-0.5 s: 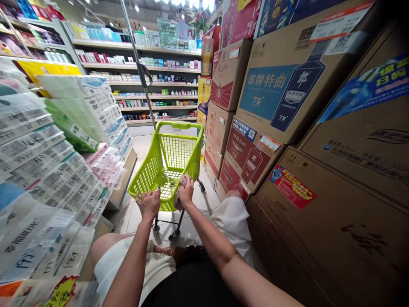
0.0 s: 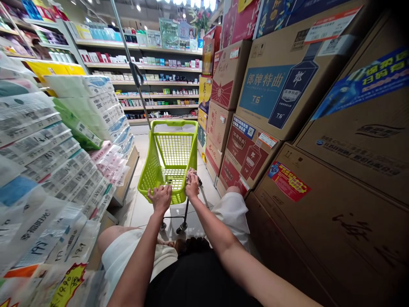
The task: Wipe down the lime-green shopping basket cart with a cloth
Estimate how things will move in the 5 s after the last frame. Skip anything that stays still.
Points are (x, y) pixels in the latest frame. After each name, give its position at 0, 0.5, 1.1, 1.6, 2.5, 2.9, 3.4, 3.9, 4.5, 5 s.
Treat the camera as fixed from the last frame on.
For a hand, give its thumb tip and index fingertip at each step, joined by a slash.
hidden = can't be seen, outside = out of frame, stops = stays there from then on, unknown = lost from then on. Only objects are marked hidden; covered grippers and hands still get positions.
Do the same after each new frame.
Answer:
lime-green shopping basket cart: (171, 164) (169, 163) (169, 164) (169, 163) (167, 163) (166, 161) (164, 162) (163, 164) (161, 165) (160, 165)
pink cloth: (191, 175) (192, 180) (183, 176) (194, 182) (195, 188) (194, 186) (195, 192) (201, 176) (201, 178) (206, 175)
left hand: (171, 188)/(171, 190) (175, 188)/(174, 190) (167, 190)/(165, 198) (170, 191)/(168, 195) (176, 188)/(171, 195) (177, 187)/(172, 194) (179, 186)/(175, 193) (173, 184)/(171, 191) (173, 186)/(168, 198) (181, 185)/(177, 196)
right hand: (189, 185)/(188, 176) (190, 186)/(189, 178) (187, 184)/(179, 175) (193, 189)/(192, 182) (195, 189)/(194, 183) (193, 191)/(192, 182) (195, 189)/(194, 185) (201, 184)/(200, 177) (195, 185)/(194, 181) (203, 179)/(201, 174)

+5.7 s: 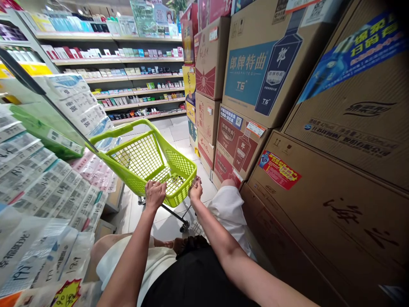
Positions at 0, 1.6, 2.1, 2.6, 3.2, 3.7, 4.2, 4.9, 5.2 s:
lime-green shopping basket cart: (147, 166) (138, 172) (131, 174) (128, 177) (129, 175) (129, 180) (128, 184) (125, 188) (124, 187)
pink cloth: hidden hidden (195, 179) (194, 178) (197, 171) (195, 187) (194, 185) (196, 172) (189, 174)
left hand: (167, 183)/(168, 190) (175, 187)/(171, 189) (180, 184)/(174, 189) (168, 183)/(164, 186) (173, 178)/(168, 182) (179, 176)/(173, 179) (179, 176)/(176, 179) (176, 179)/(174, 179) (162, 183)/(160, 185)

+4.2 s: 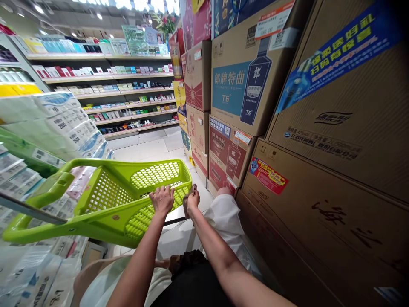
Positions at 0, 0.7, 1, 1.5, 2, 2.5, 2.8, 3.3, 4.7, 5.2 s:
lime-green shopping basket cart: (120, 200) (116, 205) (115, 204) (118, 203) (118, 203) (121, 200) (118, 199) (123, 200) (130, 193) (130, 195)
pink cloth: (189, 196) (191, 182) (183, 185) (182, 177) (171, 185) (179, 180) (161, 187) (152, 191) (134, 204) (145, 200)
left hand: (173, 188)/(170, 191) (170, 191)/(169, 191) (156, 197)/(154, 199) (158, 198)/(156, 200) (158, 196)/(156, 197) (158, 195)/(158, 195) (143, 198)/(148, 199) (83, 211)/(67, 215) (93, 209)/(90, 208) (94, 210)/(91, 209)
right hand: (193, 189)/(191, 187) (184, 191)/(177, 182) (179, 193)/(169, 187) (186, 180)/(182, 175) (174, 190)/(171, 184) (183, 185)/(178, 179) (168, 192)/(163, 187) (154, 198)/(148, 191) (135, 216)/(129, 203) (148, 209)/(143, 198)

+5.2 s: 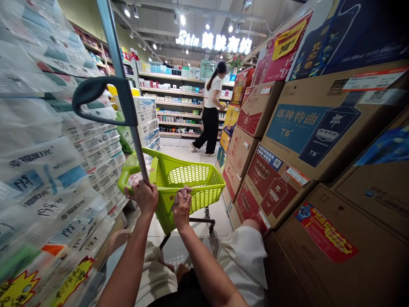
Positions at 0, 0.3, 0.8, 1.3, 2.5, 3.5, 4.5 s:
lime-green shopping basket cart: (176, 185) (173, 186) (173, 187) (173, 185) (175, 187) (175, 186) (184, 186)
pink cloth: (182, 194) (199, 195) (204, 195) (205, 193) (213, 207) (211, 208) (211, 198)
left hand: (152, 185)/(150, 183) (151, 186)/(150, 185) (151, 186)/(149, 185) (146, 184)/(142, 183) (148, 183)/(140, 181) (150, 184)/(145, 184) (166, 184)/(161, 184)
right hand: (182, 203)/(181, 192) (196, 200)/(195, 192) (202, 199)/(201, 191) (204, 203)/(202, 193) (213, 202)/(219, 196) (206, 204)/(214, 196) (205, 200)/(210, 194)

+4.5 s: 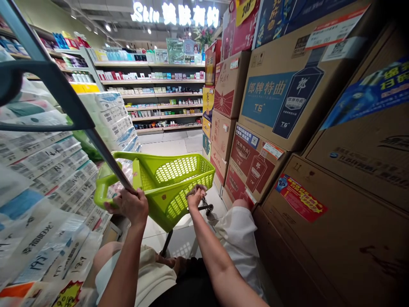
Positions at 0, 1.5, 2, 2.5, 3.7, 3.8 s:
lime-green shopping basket cart: (163, 186) (167, 179) stops
pink cloth: (197, 190) (199, 185) (195, 189) (192, 195) stops
left hand: (140, 189)/(135, 190) (156, 189)/(148, 197) (158, 188)/(151, 196) stops
right hand: (191, 193)/(197, 186) (192, 187)/(196, 177) (187, 194)/(191, 184) (183, 197)/(188, 185) unknown

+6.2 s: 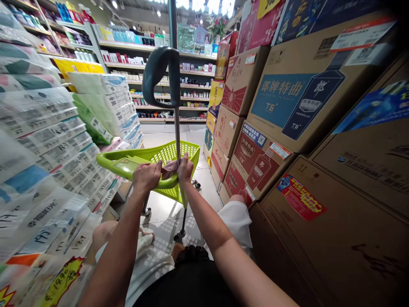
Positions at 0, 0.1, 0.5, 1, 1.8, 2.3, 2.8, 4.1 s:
lime-green shopping basket cart: (158, 169) (157, 169) (156, 168) (159, 170) (169, 168) (173, 167) stops
pink cloth: hidden (177, 161) (182, 166) (183, 170) (205, 165) (212, 163) (203, 158) (218, 161)
left hand: (160, 163)/(161, 174) (161, 163)/(162, 172) (145, 156)/(149, 156) (147, 159)/(151, 166) (152, 161)/(151, 168) (161, 162)/(158, 168) (163, 162)/(160, 168) (167, 164)/(165, 170)

